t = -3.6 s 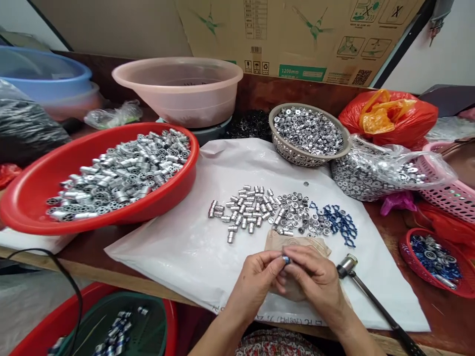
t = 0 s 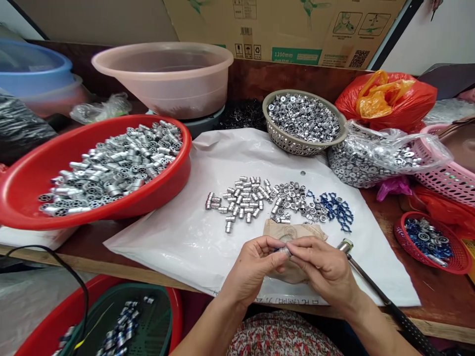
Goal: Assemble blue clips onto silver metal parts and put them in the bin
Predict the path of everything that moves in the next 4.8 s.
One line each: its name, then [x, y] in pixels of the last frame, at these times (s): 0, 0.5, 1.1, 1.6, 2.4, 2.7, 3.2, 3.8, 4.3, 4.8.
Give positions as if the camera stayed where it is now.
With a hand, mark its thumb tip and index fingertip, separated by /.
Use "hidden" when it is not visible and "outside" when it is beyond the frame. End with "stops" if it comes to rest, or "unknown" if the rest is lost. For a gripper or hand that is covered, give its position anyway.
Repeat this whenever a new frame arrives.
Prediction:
small black-handled mallet: [375, 288] [363, 270] [312, 262] [359, 274] [371, 290] stops
silver metal cylinder: [281, 251] [288, 244] [283, 250] [278, 251] hidden hidden hidden hidden hidden hidden
silver round cap: [287, 251] [289, 242] [284, 246] [280, 249] hidden hidden hidden hidden hidden hidden
silver metal cylinder: hidden hidden hidden hidden [259, 231] [282, 249] [278, 249] [275, 248] [267, 239] [271, 237]
blue clip: hidden hidden hidden hidden [301, 236] [287, 248] [282, 255] [276, 241] [269, 240] [273, 239]
left hand: [291, 253]/[288, 249] [285, 248]/[293, 232] [281, 257]/[285, 227] [276, 257]/[285, 231] [261, 233]/[263, 230] [287, 247]/[289, 260] [283, 243]/[294, 244] [277, 240]/[283, 238] [272, 241]/[273, 231] [276, 241]/[274, 230]
right hand: [295, 256]/[281, 246] [362, 281]/[358, 272] [327, 283]/[315, 252] [360, 252]/[358, 247] [303, 241]/[297, 229] [290, 253]/[283, 242] [288, 259]/[278, 244] [288, 213]/[282, 215] [290, 220]/[285, 218] [285, 235]/[274, 226]

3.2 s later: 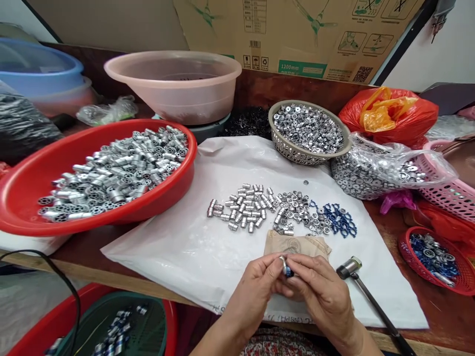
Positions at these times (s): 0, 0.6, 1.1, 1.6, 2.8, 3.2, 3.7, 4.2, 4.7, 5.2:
silver metal cylinder: [284, 264] [280, 263] [272, 252] [276, 251] [269, 254] [259, 248] [269, 254] [278, 264] [278, 267] [278, 270]
blue clip: [287, 271] [281, 255] [274, 253] [278, 253] [272, 254] [266, 248] [272, 258] [276, 264] [274, 266] [275, 268]
silver round cap: hidden hidden hidden hidden hidden hidden [289, 237] [293, 263] [289, 268] [290, 270]
left hand: [289, 258]/[299, 259] [282, 254]/[288, 252] [278, 256]/[278, 244] [281, 256]/[278, 243] [271, 256]/[275, 246] [266, 251]/[266, 237] [274, 250]/[275, 233] [289, 265]/[284, 257] [290, 271]/[286, 257] [290, 273]/[284, 263]
right hand: [294, 275]/[284, 259] [291, 224]/[286, 226] [294, 231]/[288, 228] [290, 249]/[279, 238] [286, 238]/[280, 237] [282, 219]/[279, 221] [291, 243]/[282, 229] [293, 270]/[288, 255] [292, 272]/[287, 260] [292, 276]/[286, 262]

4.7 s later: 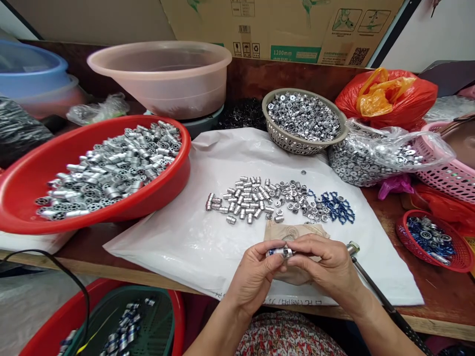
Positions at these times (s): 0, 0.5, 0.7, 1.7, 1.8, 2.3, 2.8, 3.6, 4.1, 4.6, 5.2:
small black-handled mallet: [379, 291] [379, 291] [379, 291] [366, 276] [367, 272] [314, 258] [369, 269] [374, 276] [379, 282] stops
silver metal cylinder: [276, 253] [276, 255] [276, 257] [286, 242] [289, 241] [287, 246] [288, 243] hidden hidden hidden hidden
blue clip: [272, 252] [272, 254] [273, 256] hidden hidden [284, 247] [284, 244] hidden hidden hidden hidden
silver round cap: [287, 253] [288, 255] [289, 256] [288, 241] [290, 239] [289, 245] [289, 241] hidden hidden hidden hidden
silver metal cylinder: hidden hidden hidden hidden hidden hidden hidden hidden [283, 247] [274, 242] [284, 239]
blue clip: hidden hidden hidden hidden hidden hidden hidden [324, 221] [288, 246] [277, 242] [284, 240]
left hand: [287, 256]/[284, 243] [287, 258]/[282, 249] [290, 261]/[284, 251] [284, 248]/[294, 235] [283, 248]/[293, 230] [284, 249]/[284, 220] [284, 248]/[287, 220] [253, 220]/[258, 217] [292, 247]/[292, 250] [275, 238]/[278, 232] [284, 236]/[287, 230]
right hand: [290, 257]/[284, 246] [290, 261]/[284, 248] [290, 263]/[285, 250] [355, 276]/[363, 270] [369, 283]/[371, 279] [327, 274]/[315, 245] [368, 271]/[365, 260] [325, 225]/[325, 226] [289, 252]/[282, 242] [283, 211]/[275, 210] [292, 240]/[285, 231]

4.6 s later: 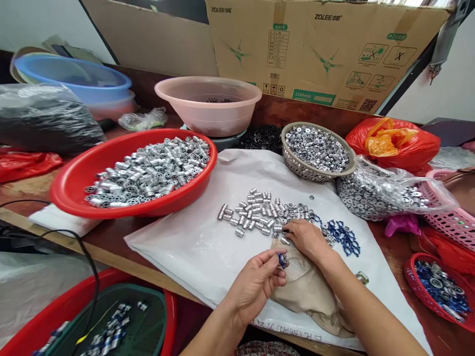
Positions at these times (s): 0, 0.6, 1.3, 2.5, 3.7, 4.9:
small black-handled mallet: [361, 279] [361, 279] [361, 279] [361, 279] [361, 279] [350, 289]
silver metal cylinder: [281, 261] [290, 259] [287, 266] [292, 261] [280, 266] [292, 267]
silver round cap: hidden hidden hidden [295, 259] [292, 268] [295, 265]
left hand: [283, 257]/[285, 251] [291, 256]/[294, 251] [291, 262]/[291, 258] [297, 260]/[295, 253] [297, 268]/[294, 266] [288, 272]/[294, 250]
right hand: [289, 233]/[282, 230] [298, 262]/[292, 252] [294, 270]/[287, 259] [300, 265]/[290, 247] [313, 285]/[300, 266] [353, 312]/[347, 285]

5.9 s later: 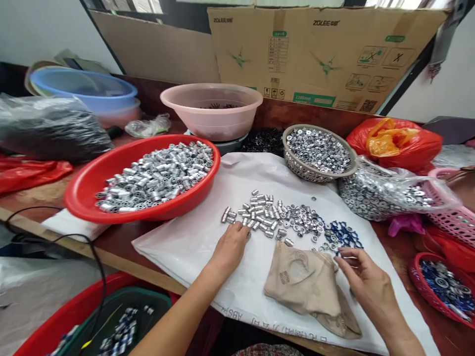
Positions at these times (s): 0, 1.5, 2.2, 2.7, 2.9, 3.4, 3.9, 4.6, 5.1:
silver metal cylinder: hidden [272, 258] [289, 269] [284, 253] [283, 251] [291, 255] [294, 261] [294, 272] [289, 276]
blue clip: [338, 256] [274, 259] [290, 270] [290, 257] [286, 255] [291, 256] [294, 262] [291, 270] [290, 275]
silver round cap: hidden hidden hidden hidden hidden hidden [297, 260] [300, 271] [301, 279]
left hand: [247, 235]/[254, 236] [275, 259]/[276, 250] [293, 271]/[292, 264] [287, 253]/[284, 248] [288, 249]/[285, 245] [293, 255]/[290, 250] [295, 260]/[292, 252] [299, 272]/[296, 264] [304, 278]/[303, 272]
right hand: [339, 257]/[339, 252] [283, 238]/[276, 234] [296, 270]/[287, 265] [291, 262]/[285, 258] [311, 236]/[307, 234] [316, 229]/[314, 228] [301, 265]/[291, 255] [304, 274]/[295, 262] [318, 289]/[308, 269]

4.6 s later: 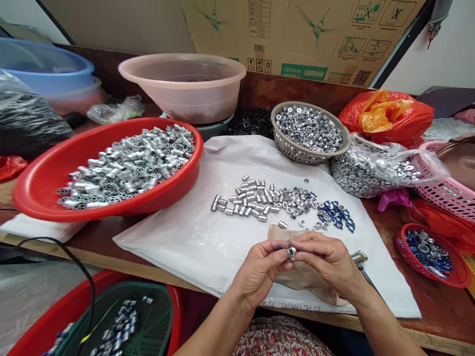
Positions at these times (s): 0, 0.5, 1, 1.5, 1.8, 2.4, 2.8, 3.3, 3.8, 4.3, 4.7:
small black-handled mallet: [367, 277] [367, 277] [341, 263] [310, 264] [361, 271] [374, 288] [374, 288] [374, 288] [374, 288] [374, 288] hidden
silver metal cylinder: hidden hidden hidden hidden hidden hidden [269, 226] [294, 261] [298, 248] [304, 269] [300, 244]
blue clip: hidden hidden hidden hidden hidden hidden [309, 238] [301, 262] [299, 256] [307, 270] [302, 246]
left hand: [292, 254]/[289, 246] [297, 259]/[296, 253] [289, 251]/[295, 232] [287, 253]/[289, 228] [287, 251]/[292, 229] [226, 246]/[234, 243] [271, 232]/[275, 228] [302, 262]/[299, 263] [299, 240]/[297, 235] [310, 259]/[302, 282] [306, 245]/[303, 234]
right hand: [297, 255]/[287, 244] [311, 267]/[301, 250] [352, 281]/[340, 265] [323, 274]/[313, 247] [362, 278]/[362, 273] [335, 226]/[336, 229] [309, 244]/[306, 231] [300, 267]/[289, 254] [305, 261]/[300, 246] [307, 277]/[296, 266] [327, 226]/[322, 220]

